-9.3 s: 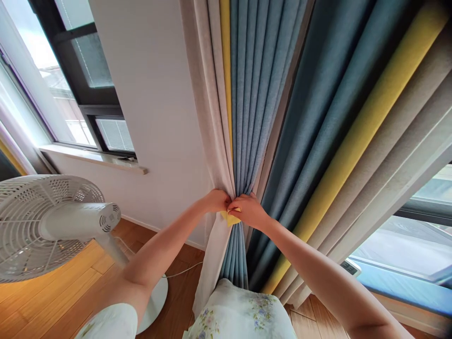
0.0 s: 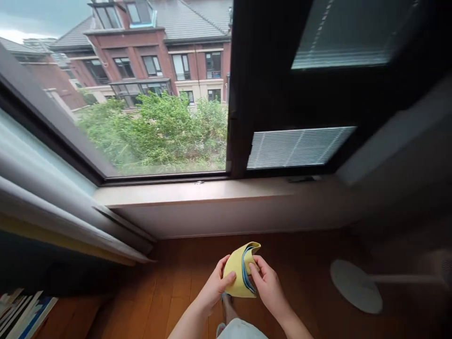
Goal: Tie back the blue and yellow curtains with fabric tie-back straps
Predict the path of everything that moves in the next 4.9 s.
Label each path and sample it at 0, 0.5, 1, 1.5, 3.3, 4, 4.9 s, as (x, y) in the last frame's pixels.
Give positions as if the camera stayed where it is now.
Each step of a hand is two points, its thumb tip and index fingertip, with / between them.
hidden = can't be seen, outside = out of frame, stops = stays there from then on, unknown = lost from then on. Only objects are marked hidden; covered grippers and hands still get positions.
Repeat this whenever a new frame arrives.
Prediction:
yellow fabric tie-back strap: (237, 270) (349, 287) outside outside outside outside outside
blue fabric tie-back strap: (246, 272) (331, 322) outside outside outside outside outside
left hand: (234, 272)/(233, 256) (307, 299)/(312, 303) (450, 328)/(424, 315) outside outside outside outside
right hand: (249, 263)/(246, 263) (427, 328)/(405, 316) outside outside outside outside outside

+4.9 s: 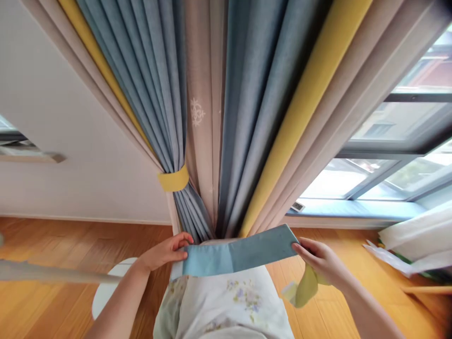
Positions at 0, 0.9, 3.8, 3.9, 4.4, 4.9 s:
blue, yellow and beige curtain (narrow blue pleats): (297, 113) (297, 113) (297, 113) (297, 113) (333, 40) (383, 19)
yellow fabric tie-back strap: (304, 287) (314, 336) hidden hidden hidden hidden
blue fabric tie-back strap: (237, 254) (306, 326) (306, 326) (306, 326) hidden hidden
left hand: (189, 256)/(192, 246) outside/(284, 271) (299, 272)/(302, 272) (272, 235)/(271, 232) (245, 175)/(243, 174) (259, 200)/(257, 200)
right hand: (291, 244)/(296, 256) (331, 258)/(326, 242) (298, 262)/(292, 263) (298, 254)/(291, 253) (272, 211)/(264, 206) (267, 195)/(272, 182)

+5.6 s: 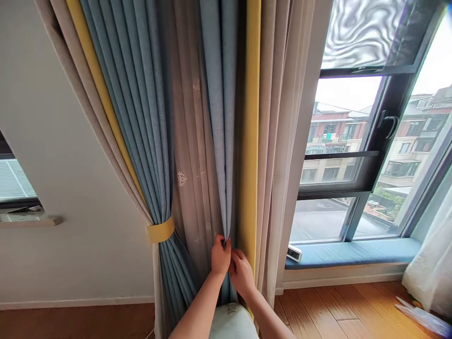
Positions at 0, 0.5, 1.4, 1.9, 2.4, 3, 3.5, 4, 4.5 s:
blue, yellow and beige curtain (narrow blue pleats): (246, 155) (244, 157) (243, 156) (242, 157) (241, 159) (233, 157) (243, 160) (257, 158) (248, 158)
left hand: (229, 239)/(227, 240) (230, 237)/(234, 238) (236, 238)/(239, 239) (238, 236)/(239, 237) (240, 231)/(240, 231) (232, 234)/(233, 231) (241, 240)/(236, 229) (242, 236)/(247, 234) (229, 237)/(232, 235)
right hand: (234, 261)/(228, 251) (243, 247)/(241, 241) (247, 245)/(247, 242) (262, 250)/(266, 243) (244, 241)/(244, 239) (258, 238)/(268, 231) (248, 237)/(244, 235) (247, 234)/(246, 237) (244, 232)/(242, 234)

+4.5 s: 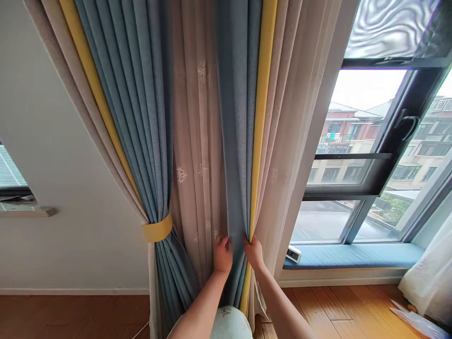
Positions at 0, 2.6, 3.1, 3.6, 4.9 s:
blue, yellow and beige curtain (narrow blue pleats): (254, 155) hidden hidden (248, 161) (243, 156)
blue fabric tie-back strap: hidden (285, 255) (287, 251) (289, 249) (241, 251)
right hand: (245, 235)/(242, 236) (271, 237)/(266, 236) unknown

